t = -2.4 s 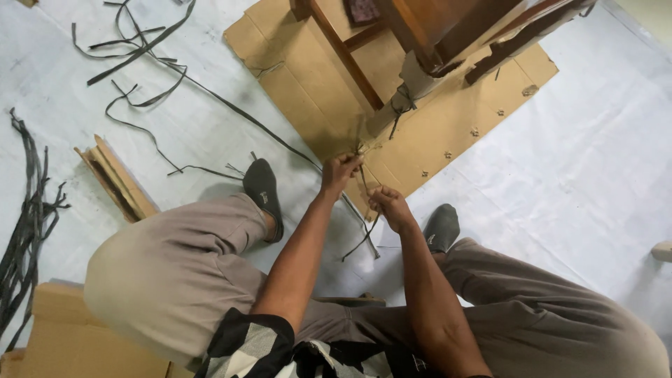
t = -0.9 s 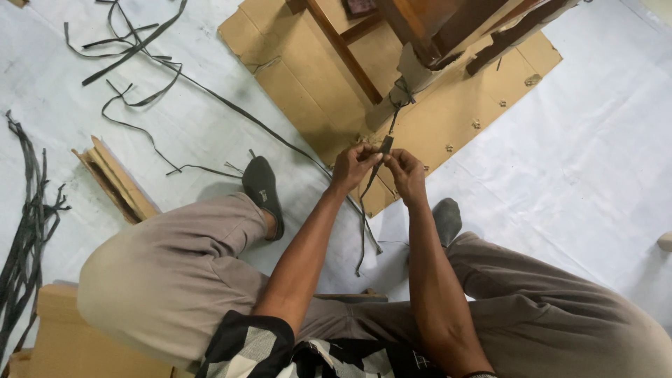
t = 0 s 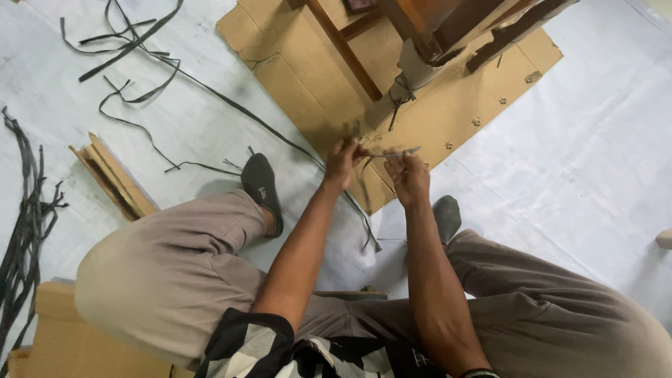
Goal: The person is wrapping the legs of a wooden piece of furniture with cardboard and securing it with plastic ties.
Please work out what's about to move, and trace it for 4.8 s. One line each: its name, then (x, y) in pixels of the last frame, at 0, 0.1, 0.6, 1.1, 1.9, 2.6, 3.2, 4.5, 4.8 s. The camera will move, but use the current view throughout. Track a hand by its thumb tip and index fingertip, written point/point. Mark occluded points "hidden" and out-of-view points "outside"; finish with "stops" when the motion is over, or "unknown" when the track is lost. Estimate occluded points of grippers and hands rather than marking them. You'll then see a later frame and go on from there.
black plastic tie: (366, 163) (368, 162) (386, 165) (386, 167) (366, 182) (378, 174) (379, 163) (382, 159) (378, 152)
left hand: (356, 138)/(357, 140) (346, 137)/(344, 140) (312, 133)/(310, 135) (285, 142)/(285, 150) (347, 159)/(349, 154) (374, 174)/(372, 174) (377, 166)/(374, 164) (383, 151)/(383, 152) (370, 135)/(372, 138)
right hand: (406, 153)/(407, 156) (414, 152)/(415, 154) (486, 140)/(487, 141) (509, 141)/(508, 145) (451, 155)/(464, 139) (379, 178)/(380, 174) (384, 162)/(386, 160) (386, 153)/(382, 157) (386, 150)/(381, 159)

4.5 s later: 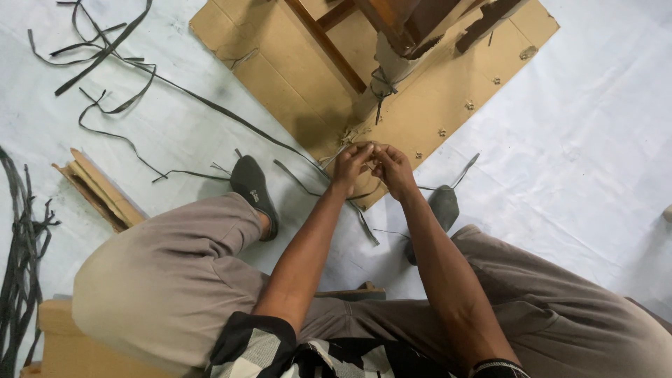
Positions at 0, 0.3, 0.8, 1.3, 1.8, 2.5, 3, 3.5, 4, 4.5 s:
black plastic tie: (374, 153) (369, 147) (358, 145) (431, 189) (423, 105) (399, 89) (391, 106) (392, 114) (380, 121) (371, 125)
left hand: (375, 146)/(375, 146) (359, 131)/(361, 133) (323, 113)/(322, 117) (321, 83)/(319, 80) (375, 84)/(388, 61) (337, 106)/(339, 105) (353, 136)/(359, 144) (340, 133)/(343, 142) (367, 148)/(368, 149) (361, 150)/(360, 150)
right hand: (377, 147)/(374, 152) (376, 145)/(372, 154) (369, 152)/(371, 154) (449, 144)/(451, 154) (402, 73)/(400, 67) (406, 92)/(403, 95) (402, 127)/(396, 128) (399, 139)/(395, 142) (377, 155)/(374, 158) (355, 172)/(353, 177)

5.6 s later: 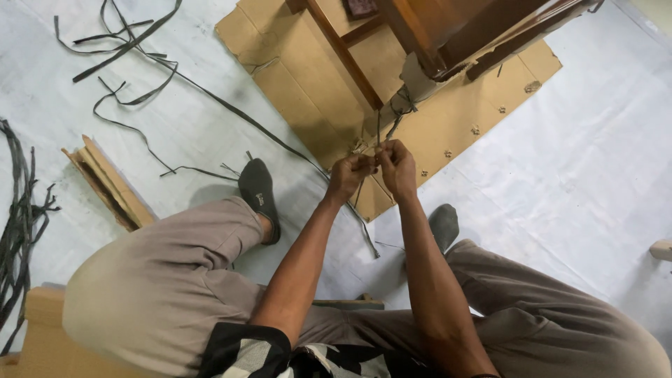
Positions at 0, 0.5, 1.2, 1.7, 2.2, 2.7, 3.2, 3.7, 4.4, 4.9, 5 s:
left hand: (375, 168)/(376, 161) (376, 154)/(372, 159) (372, 137)/(368, 144) (359, 127)/(369, 142) (372, 146)/(377, 143) (369, 143)/(365, 150) (356, 138)/(354, 138) (340, 120)/(339, 126) (345, 110)/(344, 114) (347, 105)/(351, 107) (356, 104)/(360, 108)
right hand: (379, 150)/(381, 150) (386, 160)/(379, 150) (378, 153)/(378, 156) (383, 148)/(375, 154) (379, 148)/(381, 154) (380, 154)/(381, 155) (402, 146)/(400, 142) (417, 133)/(415, 130) (409, 141)/(398, 133) (408, 144)/(398, 140) (405, 146)/(396, 141)

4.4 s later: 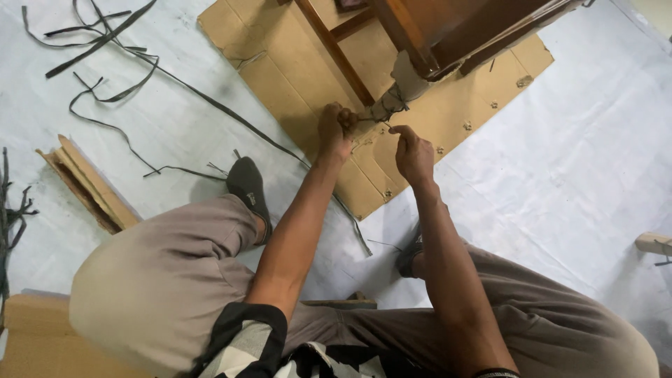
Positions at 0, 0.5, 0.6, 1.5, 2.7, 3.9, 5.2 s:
left hand: (337, 108)/(336, 112) (339, 102)/(343, 105) (348, 102)/(353, 105) (384, 136)/(381, 139) (364, 150)/(366, 150) (379, 128)/(376, 131) (375, 137)/(376, 132)
right hand: (402, 139)/(391, 131) (401, 142)/(391, 138) (398, 144)/(389, 139) (377, 158)/(371, 153) (380, 143)/(375, 138) (386, 140)/(380, 135) (379, 141)/(376, 135)

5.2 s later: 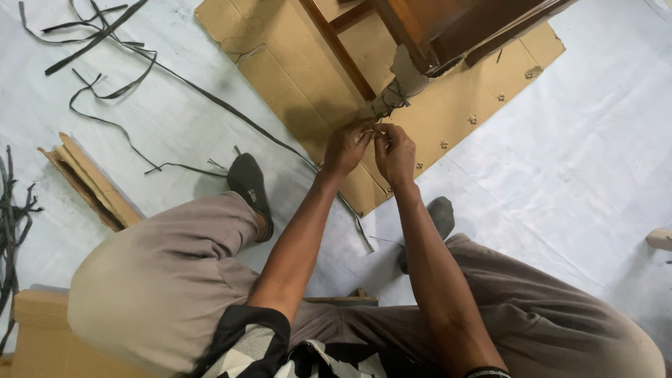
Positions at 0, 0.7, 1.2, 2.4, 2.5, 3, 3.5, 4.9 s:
black plastic tie: (377, 124) (376, 124) (379, 122) (382, 126) (381, 126) (373, 122) (372, 123) (391, 125)
left hand: (373, 132)/(374, 127) (372, 130)/(369, 132) (372, 120)/(367, 122) (388, 136)/(385, 135) (382, 131)/(380, 134) (373, 121)/(368, 123) (364, 133)/(359, 133) (253, 179)/(251, 173)
right hand: (378, 136)/(374, 130) (379, 136)/(376, 131) (384, 136)/(385, 133) (383, 144)/(383, 145) (380, 147)/(380, 146) (369, 174)/(373, 168) (372, 177)/(374, 172) (324, 187)/(326, 185)

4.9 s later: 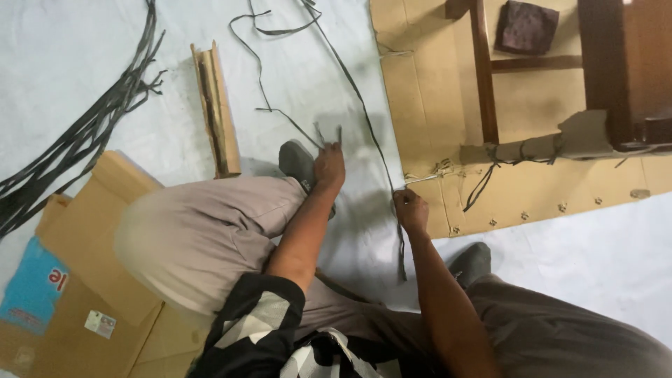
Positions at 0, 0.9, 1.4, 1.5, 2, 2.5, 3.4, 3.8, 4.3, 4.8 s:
short black plastic tie: (299, 128) (401, 169) (487, 245) (512, 241) (537, 236) (526, 174) (506, 165) (513, 160) (514, 159) (512, 173)
left hand: (336, 154)/(336, 148) (427, 160)/(427, 158) (486, 180)/(478, 173) (492, 186)/(474, 166) (488, 171)/(477, 146) (486, 163)/(492, 143) (471, 142)/(473, 141) (479, 168)/(474, 147) (486, 160)/(477, 147) (480, 171)/(470, 158)
right hand: (396, 195)/(397, 194) (432, 175)/(445, 166) (493, 209)/(488, 214) (500, 223)/(495, 223) (532, 228)/(525, 228) (526, 160)/(522, 160) (550, 184)/(556, 179) (493, 151)/(503, 144) (497, 160)/(512, 150) (499, 167)/(512, 158)

